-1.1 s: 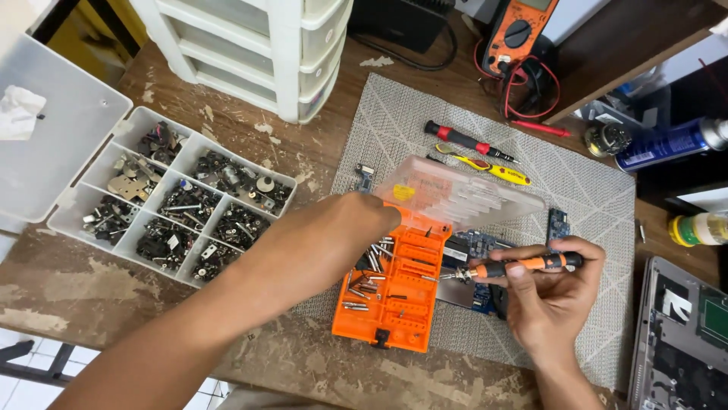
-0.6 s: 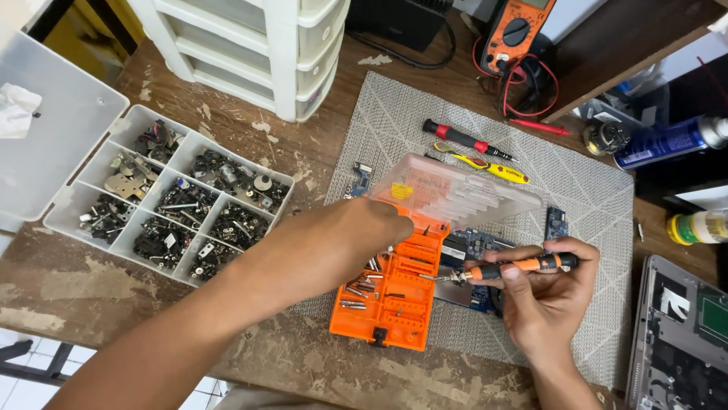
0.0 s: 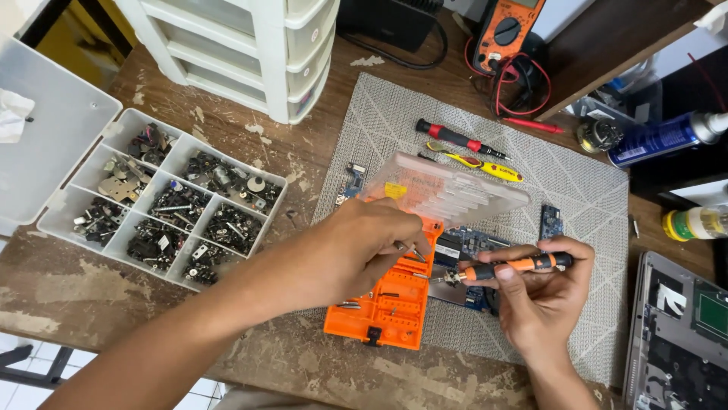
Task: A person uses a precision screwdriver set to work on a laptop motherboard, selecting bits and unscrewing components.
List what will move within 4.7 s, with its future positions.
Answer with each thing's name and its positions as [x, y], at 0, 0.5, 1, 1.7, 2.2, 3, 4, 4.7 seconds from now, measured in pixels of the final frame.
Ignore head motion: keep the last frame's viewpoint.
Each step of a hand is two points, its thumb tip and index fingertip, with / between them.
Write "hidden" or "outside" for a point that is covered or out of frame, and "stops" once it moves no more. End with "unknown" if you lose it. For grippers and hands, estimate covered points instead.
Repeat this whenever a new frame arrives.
orange and black precision screwdriver: [508, 268] [508, 266] [568, 249] [426, 300] [416, 282] [488, 249] [521, 253] [524, 253]
silver socket bit: [402, 246] [401, 271] [451, 294] hidden hidden [440, 332] stops
thin silver screwdriver bit: [422, 277] [421, 276] hidden hidden hidden [418, 259] [447, 257] [461, 263]
left hand: [385, 250]/[386, 266] [417, 253]/[384, 260] [443, 293]/[449, 289] [397, 247]/[391, 258] [390, 235]/[377, 248] [399, 269]/[401, 254] [458, 271]/[394, 268] [452, 262]/[392, 275]
right hand: [503, 268]/[541, 248] [500, 267]/[541, 251] [579, 245]/[615, 223] [415, 302]/[442, 290] [407, 286]/[433, 278] [497, 251]/[525, 226] [541, 253]/[560, 241] [545, 253]/[563, 241]

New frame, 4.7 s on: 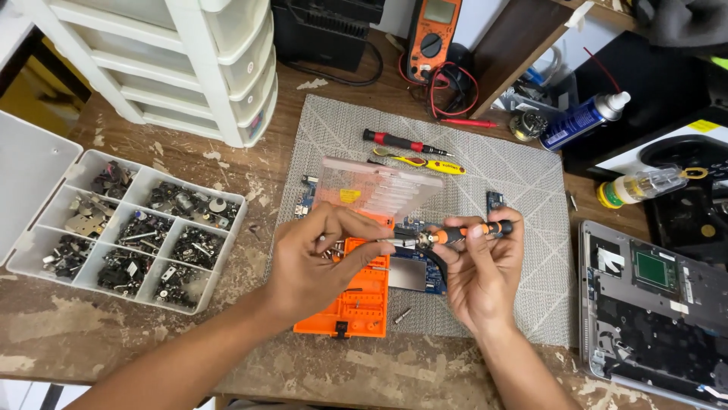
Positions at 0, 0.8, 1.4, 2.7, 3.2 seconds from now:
orange and black precision screwdriver: [463, 232] [467, 235] [444, 254] [433, 257] [431, 262]
thin silver screwdriver bit: [395, 243] [395, 251] [402, 258] stops
left hand: [388, 244]/[336, 261] [383, 251]/[348, 258] [397, 262]/[351, 248] [385, 244]/[402, 249] [377, 261]/[402, 253]
right hand: [478, 229]/[494, 217] [477, 232]/[496, 219] [459, 236]/[465, 215] [419, 262]/[413, 261] [409, 269]/[406, 259]

